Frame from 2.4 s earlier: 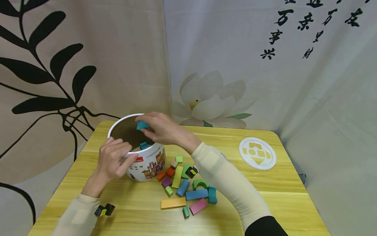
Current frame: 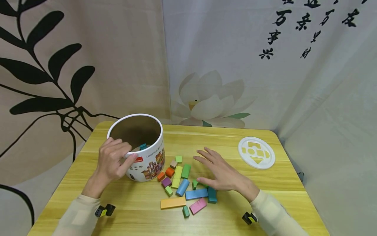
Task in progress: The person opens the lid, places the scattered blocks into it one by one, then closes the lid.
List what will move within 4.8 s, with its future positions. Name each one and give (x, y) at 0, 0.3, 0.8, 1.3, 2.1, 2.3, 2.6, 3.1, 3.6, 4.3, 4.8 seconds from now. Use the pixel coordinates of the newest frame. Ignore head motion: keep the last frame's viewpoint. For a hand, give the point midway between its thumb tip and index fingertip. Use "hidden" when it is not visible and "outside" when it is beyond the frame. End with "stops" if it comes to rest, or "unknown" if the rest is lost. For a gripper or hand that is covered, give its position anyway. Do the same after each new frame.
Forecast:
green arch block: (196, 184) (196, 184) (200, 183) (201, 183) (199, 182) (198, 181) (200, 177) (199, 165) (195, 152) (181, 140) (168, 130)
right hand: (193, 168) (193, 175) (193, 181) (194, 184) (194, 182) (195, 181) (196, 177) (195, 166) (191, 153) (178, 140) (166, 132)

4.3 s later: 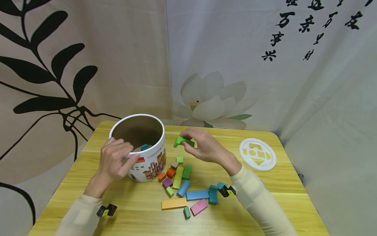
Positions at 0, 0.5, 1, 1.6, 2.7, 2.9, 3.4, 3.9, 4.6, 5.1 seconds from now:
green arch block: (184, 142) (172, 131) (154, 124) (138, 123) hidden hidden hidden hidden hidden hidden
right hand: (180, 141) (168, 132) (150, 124) (135, 123) (136, 126) (143, 128) (170, 143) (193, 162) (213, 182) (216, 187)

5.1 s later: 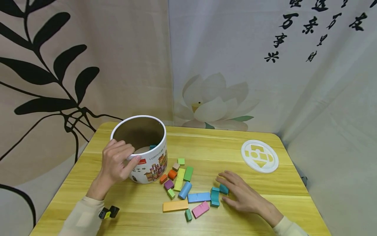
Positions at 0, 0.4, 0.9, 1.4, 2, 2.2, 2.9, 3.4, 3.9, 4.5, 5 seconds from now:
small teal block: (224, 189) (224, 191) (224, 192) (227, 181) (219, 163) (212, 159) (187, 145) (169, 134) (151, 126) (142, 125) hidden
right hand: (217, 189) (217, 192) (219, 193) (220, 182) (210, 165) (204, 161) (179, 146) (161, 136) (144, 128) (135, 127) (133, 128)

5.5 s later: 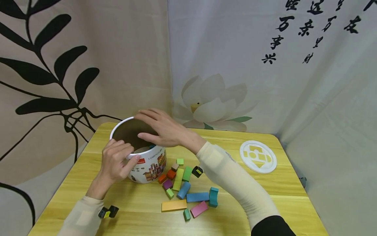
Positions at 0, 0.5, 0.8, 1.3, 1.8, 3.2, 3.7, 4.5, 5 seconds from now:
teal arch block: (213, 197) (213, 197) (213, 197) (213, 197) (213, 197) (213, 199) (215, 198) (208, 181) (197, 162)
right hand: (136, 126) (152, 134) (166, 142) (185, 156) (195, 174) (205, 201) (208, 199) (201, 184) (191, 165)

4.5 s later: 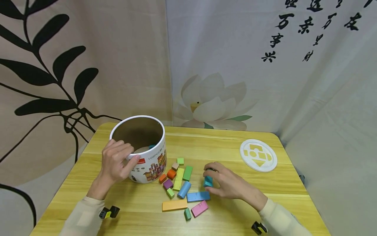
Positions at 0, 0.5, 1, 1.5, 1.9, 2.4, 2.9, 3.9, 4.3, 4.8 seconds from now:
teal arch block: (209, 180) (197, 161) (183, 151) (170, 142) (159, 137) (146, 131) hidden hidden hidden hidden
right hand: (202, 183) (192, 164) (178, 154) (164, 145) (153, 140) (139, 134) (130, 131) (144, 140) (159, 148) (176, 166)

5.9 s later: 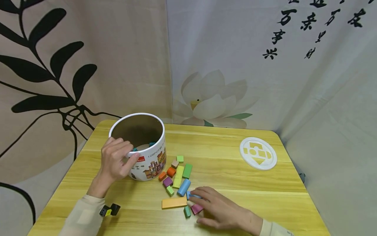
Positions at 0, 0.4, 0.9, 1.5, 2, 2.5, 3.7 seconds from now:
pink rectangular block: (197, 208) (197, 209) (199, 213) (201, 204) (197, 182) (186, 160) (153, 136)
right hand: (191, 210) (194, 214) (194, 214) (196, 205) (191, 183) (180, 161) (148, 137)

